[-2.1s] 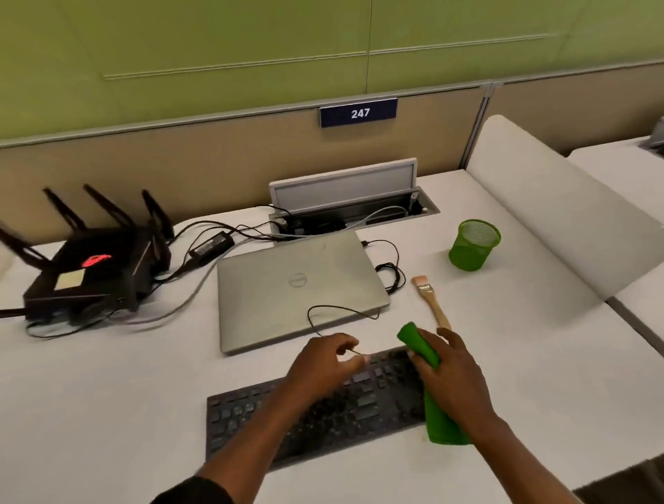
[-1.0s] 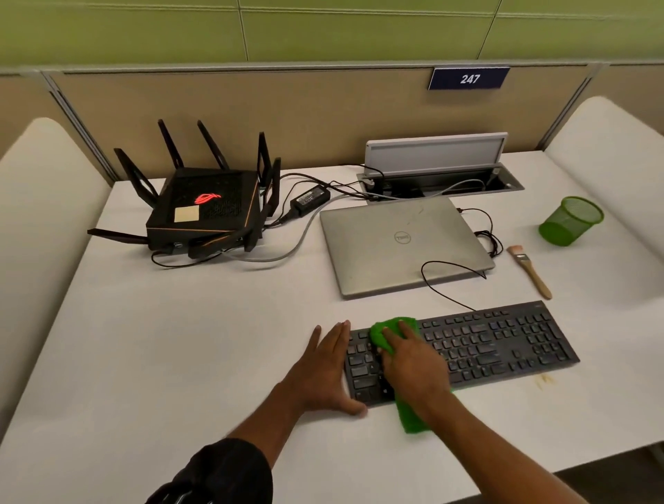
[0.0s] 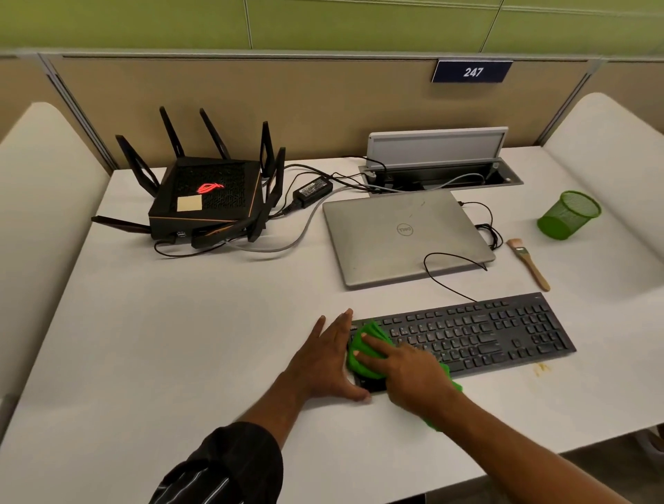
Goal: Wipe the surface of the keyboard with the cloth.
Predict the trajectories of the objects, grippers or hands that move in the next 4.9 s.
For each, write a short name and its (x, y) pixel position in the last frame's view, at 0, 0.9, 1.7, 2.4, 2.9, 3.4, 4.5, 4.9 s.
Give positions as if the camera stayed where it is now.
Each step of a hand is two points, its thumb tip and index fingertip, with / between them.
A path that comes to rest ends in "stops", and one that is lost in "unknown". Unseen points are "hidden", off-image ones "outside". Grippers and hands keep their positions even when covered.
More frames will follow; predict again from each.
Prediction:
green cloth: (389, 364) (395, 364) (411, 371) (420, 358) (433, 357) (419, 371) (411, 390) (440, 403)
left hand: (373, 393)/(352, 308) (374, 393)/(353, 309) (374, 393)/(353, 309) (373, 393)/(354, 309) (373, 393)/(354, 311) (373, 394)/(354, 310) (374, 395)/(363, 313) (378, 396)/(366, 312)
right hand: (377, 374)/(350, 345) (389, 369)/(357, 348) (401, 384)/(369, 367) (392, 332)/(392, 311) (413, 331)/(412, 311) (399, 345)/(398, 322) (392, 370)/(394, 336) (424, 391)/(424, 350)

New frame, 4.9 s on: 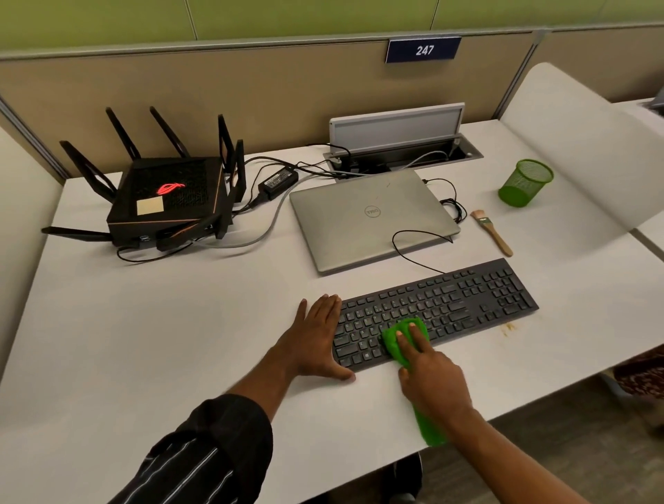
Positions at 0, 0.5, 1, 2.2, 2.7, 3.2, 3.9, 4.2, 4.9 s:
green cloth: (415, 372) (414, 384) (390, 346) (420, 330) (406, 364) (426, 378) (430, 336) (416, 334) (453, 362)
left hand: (357, 373)/(339, 295) (365, 371)/(346, 293) (366, 367)/(348, 292) (365, 369)/(347, 293) (366, 368)/(346, 292) (373, 368)/(348, 290) (404, 355)/(378, 281) (410, 352)/(381, 279) (414, 350)/(384, 276)
right hand: (400, 362)/(397, 324) (396, 377)/(393, 339) (366, 321)/(371, 299) (404, 306)/(402, 285) (380, 343)/(378, 317) (410, 362)/(403, 329) (410, 320)/(400, 295) (393, 318)/(387, 292) (433, 344)/(421, 316)

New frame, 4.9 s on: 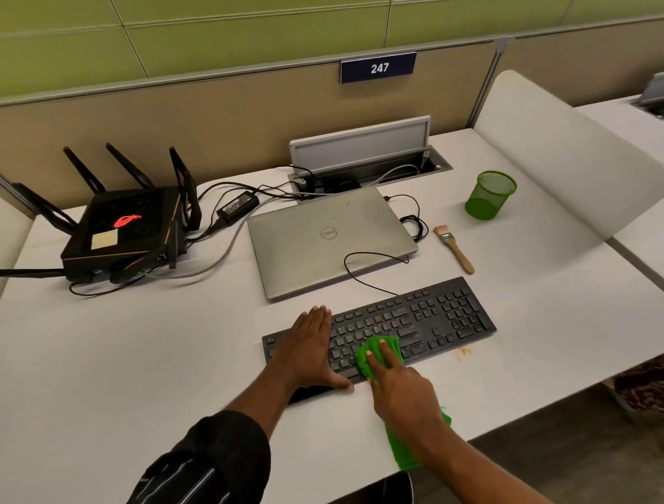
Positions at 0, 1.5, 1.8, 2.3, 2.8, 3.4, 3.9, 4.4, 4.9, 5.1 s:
green cloth: (394, 393) (411, 338) (432, 335) (462, 320) (464, 334) (430, 347) (443, 362) (444, 377) (450, 374) (456, 369)
left hand: (356, 381)/(330, 302) (379, 373)/(358, 296) (378, 374)/(357, 295) (400, 364)/(375, 289) (401, 364)/(376, 289) (401, 364)/(376, 290) (401, 364)/(376, 290) (400, 366)/(375, 292) (399, 368)/(375, 292) (413, 361)/(385, 288)
right hand: (374, 374)/(366, 343) (393, 323)/(392, 298) (414, 316)/(403, 293) (452, 294)/(440, 282) (449, 306)/(440, 287) (410, 321)/(404, 302) (422, 341)/(407, 323) (423, 355)/(410, 334) (432, 349)/(424, 325) (435, 345)/(423, 321)

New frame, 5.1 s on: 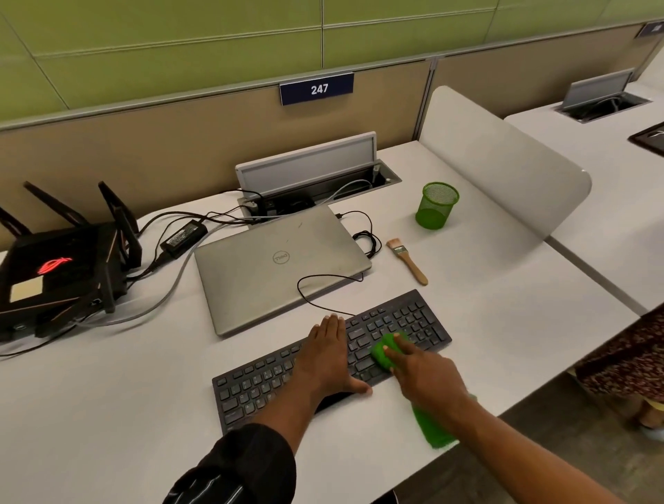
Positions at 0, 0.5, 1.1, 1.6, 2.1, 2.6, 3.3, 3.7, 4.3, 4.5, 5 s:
green cloth: (415, 387) (428, 364) (437, 399) (447, 380) (441, 338) (456, 363) (424, 403) (440, 402) (437, 389) (433, 396) (489, 329)
left hand: (373, 384)/(340, 310) (391, 373)/(362, 305) (400, 371)/(371, 298) (412, 361)/(375, 295) (412, 360)/(377, 297) (412, 360)/(377, 297) (396, 371)/(366, 300) (398, 370)/(366, 301) (396, 370)/(365, 302) (395, 369)/(366, 301) (379, 385)/(340, 312)
right hand: (393, 364)/(380, 340) (406, 335)/(396, 318) (410, 377)/(389, 357) (427, 346)/(417, 325) (421, 314)/(410, 301) (431, 335)/(422, 320) (396, 376)/(385, 356) (413, 365)/(404, 347) (408, 357)/(398, 340) (398, 369)/(385, 350) (464, 307)/(459, 285)

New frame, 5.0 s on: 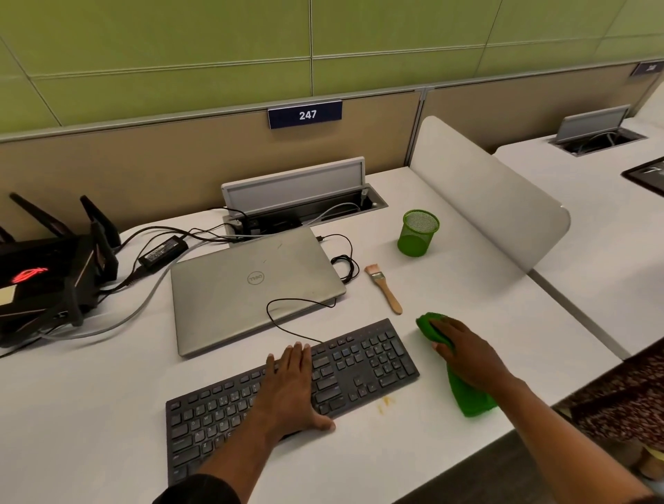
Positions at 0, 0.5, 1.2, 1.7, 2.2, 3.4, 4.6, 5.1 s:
green cloth: (458, 366) (450, 355) (421, 370) (420, 369) (431, 361) (335, 408) (227, 473) (405, 405)
black keyboard: (296, 393) (299, 388) (287, 345) (285, 348) (283, 346) (261, 358) (238, 382) (245, 377)
left hand: (337, 419)/(306, 338) (333, 417)/(312, 335) (321, 374)/(303, 299) (317, 376)/(300, 300) (316, 377)/(299, 299) (294, 394)/(278, 309) (264, 432)/(259, 330) (273, 419)/(262, 325)
right hand: (433, 341)/(431, 317) (425, 354)/(421, 327) (389, 368)/(379, 342) (382, 357)/(374, 339) (400, 342)/(394, 337) (310, 407)/(312, 404) outside/(185, 486) (378, 402)/(378, 372)

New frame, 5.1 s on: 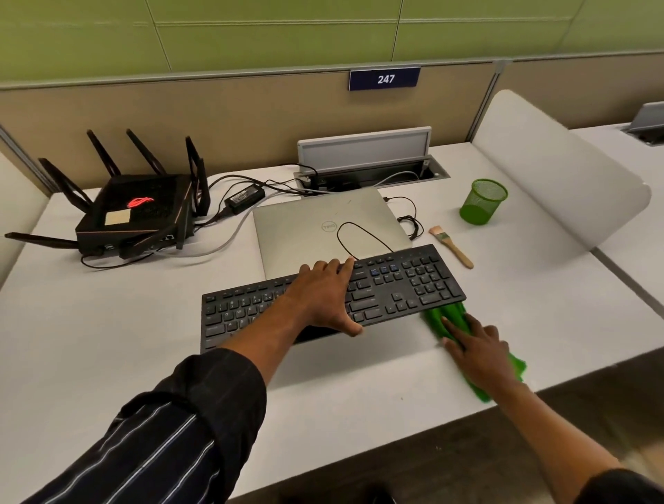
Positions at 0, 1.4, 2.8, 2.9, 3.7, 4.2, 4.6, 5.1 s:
green cloth: (469, 345) (405, 381) (413, 371) (421, 372) (387, 396) (317, 418) (353, 411) (351, 432)
black keyboard: (334, 298) (344, 329) (338, 338) stops
left hand: (361, 331)/(351, 256) (377, 366)/(356, 285) (342, 378)/(337, 348) (329, 407)/(330, 386) (268, 415)/(285, 386) (262, 420)/(278, 388) (295, 403)/(294, 400) (335, 377)/(325, 404)
right hand: (444, 339)/(443, 316) (388, 397)/(377, 381) (406, 392)/(396, 366) (406, 391)/(399, 363) (369, 409)/(364, 380) (287, 457)/(281, 430) (346, 428)/(334, 406) (335, 450)/(323, 428)

